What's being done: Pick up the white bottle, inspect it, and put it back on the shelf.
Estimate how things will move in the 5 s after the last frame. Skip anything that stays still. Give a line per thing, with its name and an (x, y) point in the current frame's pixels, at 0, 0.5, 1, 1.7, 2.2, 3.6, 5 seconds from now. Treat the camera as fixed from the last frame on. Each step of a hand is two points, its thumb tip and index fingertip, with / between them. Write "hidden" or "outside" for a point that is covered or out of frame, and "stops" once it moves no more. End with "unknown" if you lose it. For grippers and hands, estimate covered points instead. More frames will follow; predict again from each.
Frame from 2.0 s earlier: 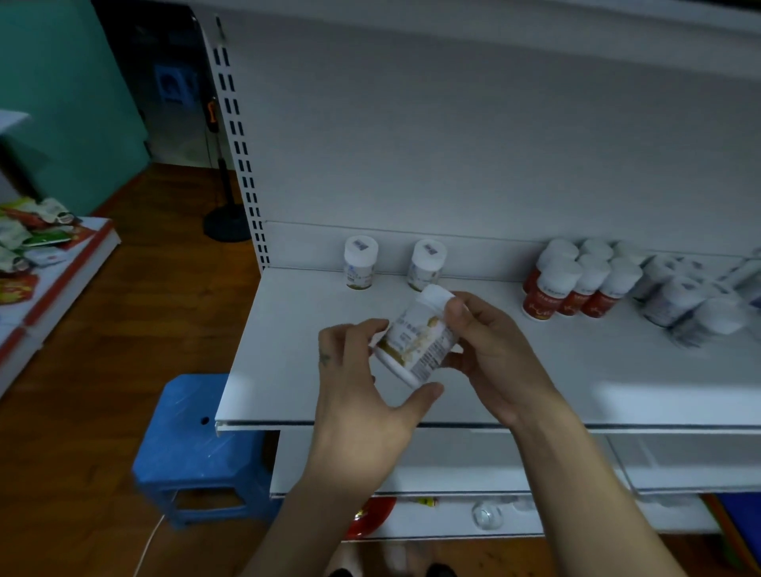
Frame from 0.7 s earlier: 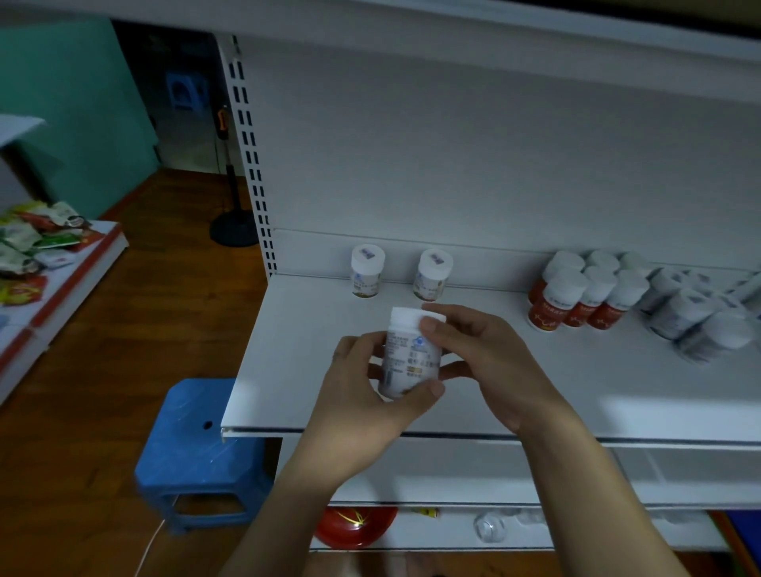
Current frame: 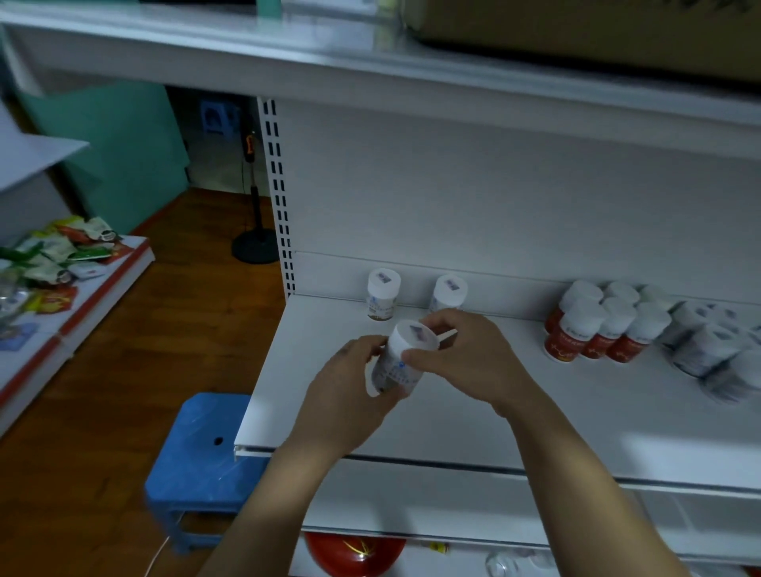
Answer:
white bottle with gold label: (402, 358) (412, 296) (414, 294) stops
white bottle with gold label: (382, 294) (382, 294) (375, 290) (346, 313) (386, 362) (396, 384) (374, 382)
left hand: (406, 381)/(388, 333) (379, 363)/(365, 320) (353, 352)/(337, 315) (346, 361)/(324, 317) (411, 394)/(398, 340) (416, 421)/(385, 344) (419, 430)/(369, 340)
right hand: (403, 351)/(414, 331) (409, 294)/(426, 278) (384, 280)/(401, 275) (348, 314)/(366, 295) (420, 351)/(415, 322) (436, 333)/(415, 320) (420, 342)/(397, 313)

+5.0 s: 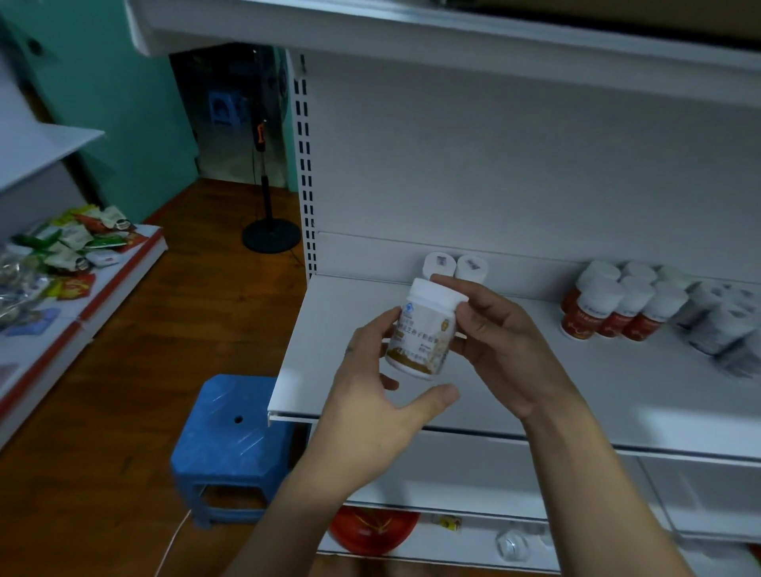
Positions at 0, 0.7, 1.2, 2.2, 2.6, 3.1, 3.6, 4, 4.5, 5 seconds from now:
white bottle with gold label: (424, 328) (443, 335) (441, 331) (430, 317) (442, 326) (441, 330) (437, 323) (429, 316) (433, 313) (436, 321)
left hand: (454, 386)/(405, 304) (446, 365)/(428, 316) (456, 376)/(408, 308) (429, 341)/(406, 311) (431, 343)/(425, 325) (460, 367)/(420, 320) (452, 367)/(414, 318) (439, 354)/(414, 312) (450, 358)/(400, 300) (439, 350)/(424, 317)
right hand: (457, 302)/(430, 280) (477, 299)/(441, 282) (465, 305)/(442, 290) (471, 298)/(442, 280) (459, 304)/(445, 287) (469, 303)/(445, 285) (459, 295)/(439, 282) (454, 300)/(433, 275) (459, 295)/(437, 272) (463, 304)/(439, 280)

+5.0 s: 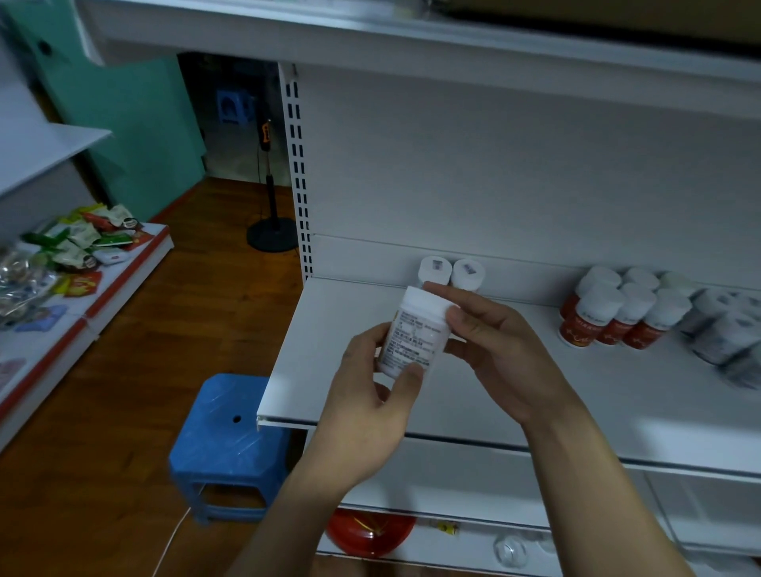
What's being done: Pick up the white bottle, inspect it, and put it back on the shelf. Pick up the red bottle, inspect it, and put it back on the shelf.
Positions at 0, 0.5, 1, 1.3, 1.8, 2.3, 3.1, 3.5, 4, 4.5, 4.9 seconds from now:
white bottle with gold label: (416, 333) (411, 333) (440, 339) (438, 340) (409, 349) (380, 316) (403, 279) stops
red-label bottle with white cap: (590, 315) (590, 315) (590, 315) (590, 315) (590, 315) (590, 315) (590, 315) (590, 315) (590, 315) (583, 317) (602, 336)
left hand: (423, 360)/(408, 326) (419, 360)/(402, 323) (459, 369)/(440, 327) (450, 367)/(445, 325) (431, 389)/(403, 330) (373, 361)/(347, 310) (406, 343)/(390, 303) (509, 355)/(495, 314) (633, 367)/(607, 327) (649, 367)/(613, 327) (668, 388)/(623, 344)
right hand: (449, 313)/(426, 288) (451, 304)/(424, 281) (472, 304)/(455, 297) (470, 307)/(457, 299) (421, 328)/(424, 309) (372, 312)/(387, 291) (406, 297)/(421, 273) (515, 349)/(539, 318) (637, 347)/(645, 320) (596, 308)/(598, 288) (628, 335)/(614, 302)

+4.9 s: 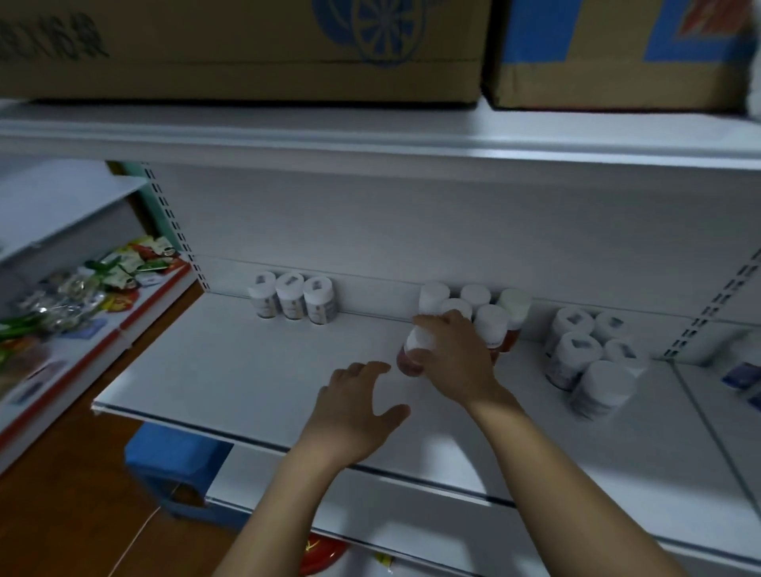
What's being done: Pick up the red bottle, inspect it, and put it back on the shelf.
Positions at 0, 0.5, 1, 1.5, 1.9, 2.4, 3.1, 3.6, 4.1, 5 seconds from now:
red-label bottle with white cap: (415, 350) (500, 406) (510, 404) (500, 392) (523, 399) (516, 409) (518, 422) (512, 420) (523, 412) (550, 422)
left hand: (407, 398)/(390, 354) (505, 445)/(501, 394) (542, 466)/(513, 368) (543, 453)/(514, 368) (555, 480)/(531, 391) (540, 484)/(512, 384) (569, 511)/(516, 392) (558, 494)/(521, 390) (547, 459)/(523, 389) (537, 414)/(549, 416)
right hand: (413, 348)/(413, 315) (525, 371)/(521, 349) (562, 377)/(542, 348) (546, 356)/(523, 336) (558, 356)/(544, 342) (550, 368)/(539, 348) (551, 374)/(534, 356) (537, 374)/(533, 360) (566, 379)/(555, 351) (592, 391)/(573, 364)

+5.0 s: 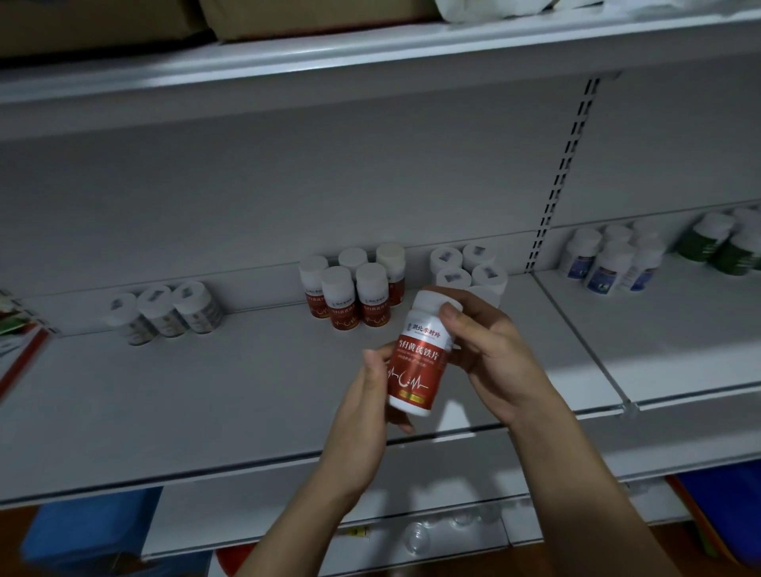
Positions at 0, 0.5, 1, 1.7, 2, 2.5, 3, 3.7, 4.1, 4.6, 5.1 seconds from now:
red-label bottle with white cap: (422, 353) (425, 364) (432, 366) (437, 374) (444, 374) (446, 361) (433, 348) (371, 350) (321, 360) (280, 320) (295, 308)
left hand: (390, 349)/(417, 348) (472, 437)/(414, 346) (489, 434)/(426, 349) (457, 428)/(425, 365) (476, 415)/(435, 353) (447, 376)/(447, 345) (455, 387)/(426, 350) (393, 393)/(371, 343) (333, 398)/(321, 355) (281, 369)/(269, 326) (265, 366)/(264, 327)
right hand: (439, 313)/(423, 294) (446, 307)/(421, 298) (437, 324)/(426, 301) (473, 341)/(441, 303) (480, 341)/(451, 304) (470, 326)/(453, 295) (468, 311)/(445, 291) (378, 328)/(372, 291) (335, 326)/(334, 315) (273, 307)/(285, 281) (289, 298)/(305, 275)

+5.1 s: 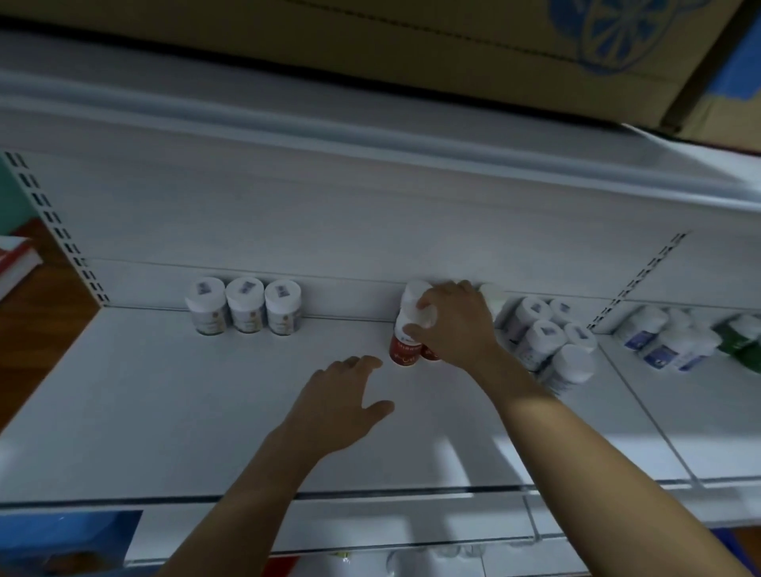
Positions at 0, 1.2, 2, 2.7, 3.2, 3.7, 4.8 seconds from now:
red-label bottle with white cap: (429, 350) (457, 373) (449, 383) (448, 365) (445, 372) (450, 383) (438, 384)
left hand: (394, 394)/(384, 350) (481, 409)/(460, 355) (473, 437)/(450, 358) (472, 398)/(448, 366) (470, 417)/(438, 364) (474, 438)/(437, 380) (460, 440)/(431, 384)
right hand: (407, 323)/(421, 302) (478, 357)/(488, 332) (480, 350)/(460, 324) (498, 326)/(467, 307) (494, 351)/(472, 317) (499, 358)/(478, 327) (468, 348)/(451, 331)

